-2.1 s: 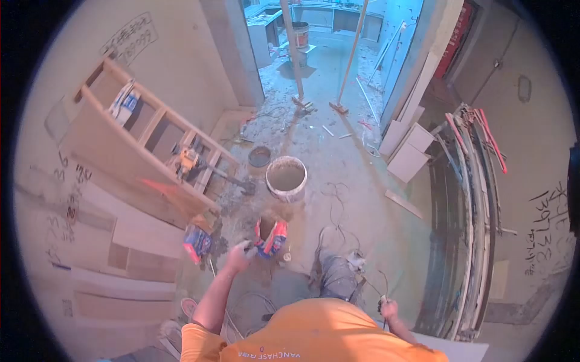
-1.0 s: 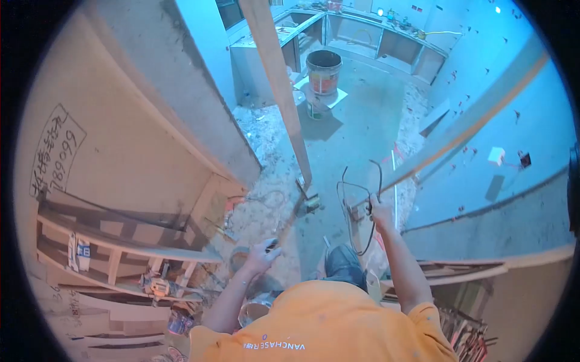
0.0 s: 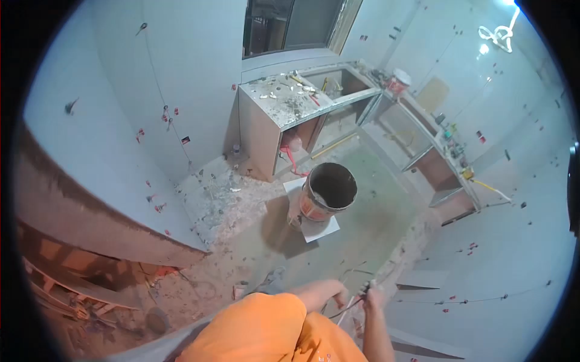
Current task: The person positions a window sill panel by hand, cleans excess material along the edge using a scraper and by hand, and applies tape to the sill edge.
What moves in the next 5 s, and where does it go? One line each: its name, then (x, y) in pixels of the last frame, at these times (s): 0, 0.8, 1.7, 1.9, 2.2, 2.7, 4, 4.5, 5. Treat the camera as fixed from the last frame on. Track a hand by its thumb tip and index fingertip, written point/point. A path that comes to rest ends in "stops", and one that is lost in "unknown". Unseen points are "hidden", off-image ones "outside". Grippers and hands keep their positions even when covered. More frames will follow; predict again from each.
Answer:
bent steel rod clamp: (349, 303) hidden (404, 94) (387, 73) (360, 50) (328, 33) (312, 6) (309, 10) hidden
bent steel rod clamp: (344, 310) hidden (384, 97) (356, 101) (359, 85) (298, 117) (273, 100) stops
left hand: (335, 309)/(338, 306) (435, 208)/(430, 213) (364, 90)/(363, 91) (336, 91)/(337, 91) (338, 79)/(339, 80) (280, 121)/(283, 119) (287, 30)/(281, 29) (304, 13)/(305, 15) (339, 31)/(340, 33)
right hand: (371, 281)/(369, 284) (432, 195)/(429, 196) (433, 95)/(431, 99) (416, 73)/(415, 76) (379, 51)/(380, 55) (357, 32)/(355, 35) (328, 36)/(327, 39) (335, 35)/(336, 41) (344, 38)/(343, 42)

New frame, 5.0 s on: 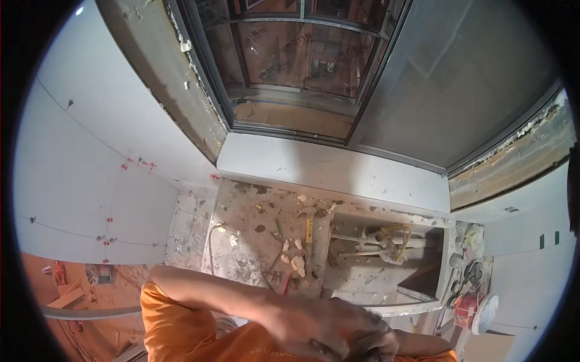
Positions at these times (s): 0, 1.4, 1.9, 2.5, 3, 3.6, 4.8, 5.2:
bent steel rod clamp: hidden (430, 53) (365, 60) (337, 79) (354, 82) (373, 101) (263, 141) (263, 147)
left hand: (336, 360)/(357, 347) (385, 84)/(379, 66) (322, 194)/(320, 176) (328, 189)/(331, 175) (330, 189)/(332, 176) (328, 188)/(330, 177) (302, 187)/(295, 168) (295, 187)/(286, 172)
right hand: (356, 356)/(358, 341) (394, 230)/(382, 245) (364, 133)/(355, 147) (355, 137)/(352, 150) (362, 152)/(358, 163) (359, 186)/(355, 197) (315, 192)/(319, 191) (316, 194)/(320, 192)

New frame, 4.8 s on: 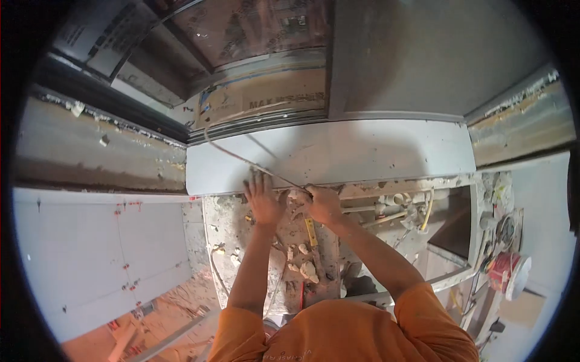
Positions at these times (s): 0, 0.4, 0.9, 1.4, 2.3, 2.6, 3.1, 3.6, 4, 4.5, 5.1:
left hand: (285, 191)/(267, 172) (275, 194)/(259, 179) (335, 184)/(338, 162) (330, 185)/(335, 166) (358, 184)/(364, 158) (353, 183)/(361, 159) (354, 185)/(365, 162) (362, 189)/(372, 170) (291, 203)/(286, 193) (279, 196)/(272, 186) (274, 196)/(274, 186)
right hand: (301, 195)/(306, 190) (302, 199)/(308, 192) (338, 187)/(336, 190) (340, 187)/(338, 189) (456, 175)/(460, 174) (444, 187)/(449, 180) (385, 190)/(385, 191) (386, 202)/(388, 201) (373, 235)/(374, 234) (344, 155)/(345, 144) (338, 157)/(340, 147)

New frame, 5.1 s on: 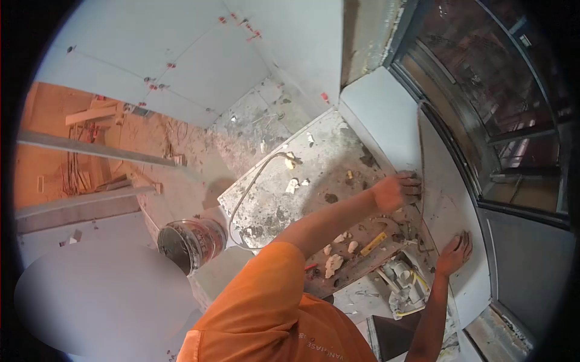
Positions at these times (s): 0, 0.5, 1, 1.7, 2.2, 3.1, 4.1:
bent steel rod clamp: (420, 131) (419, 125) (422, 116) (425, 166) stops
left hand: (406, 201)/(414, 195) (370, 148)/(380, 139) (370, 149)/(380, 139) (360, 112)/(340, 98) (362, 113)/(342, 100) (406, 181)/(402, 179) (407, 176)/(397, 175)
right hand: (457, 236)/(463, 231) (424, 173)/(415, 181) (404, 130)/(402, 134) (401, 134)/(396, 137) (402, 131)/(396, 136) (450, 204)/(447, 207) (451, 209)/(449, 214)

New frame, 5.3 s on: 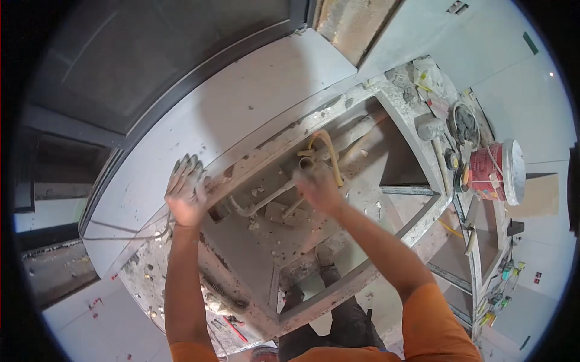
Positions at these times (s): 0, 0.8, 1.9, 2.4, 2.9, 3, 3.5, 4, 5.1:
left hand: (201, 174)/(200, 165) (200, 173)/(202, 162) (199, 175)/(200, 164) (211, 186)/(187, 164) (115, 277)/(122, 274) (108, 270)/(117, 271) (104, 266)/(110, 273) (105, 262)/(109, 270) (154, 243)/(160, 239)
right hand: (297, 180)/(306, 184) (309, 130)/(315, 110) (345, 86)/(338, 94) (331, 94)/(325, 97) (220, 199)/(236, 200) (201, 241)/(214, 239) (95, 245)/(96, 253) (106, 251)/(114, 254) (296, 324)/(303, 318)

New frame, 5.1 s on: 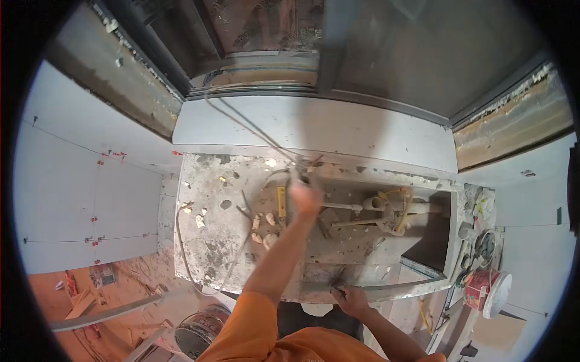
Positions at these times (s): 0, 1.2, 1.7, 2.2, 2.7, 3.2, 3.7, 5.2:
left hand: (313, 166)/(306, 167) (374, 119)/(349, 111) (452, 144)/(447, 131) (448, 157)/(448, 143) (342, 115)/(315, 100) (379, 190)/(373, 189) (333, 319)/(328, 307) (329, 189)/(326, 179)
right hand: (334, 292)/(338, 291) (425, 281)/(425, 280) (423, 277)/(424, 278) (424, 275)/(423, 277) (420, 276)/(419, 279) (421, 276)/(421, 276) (369, 309)/(373, 298) (381, 303)/(381, 300)

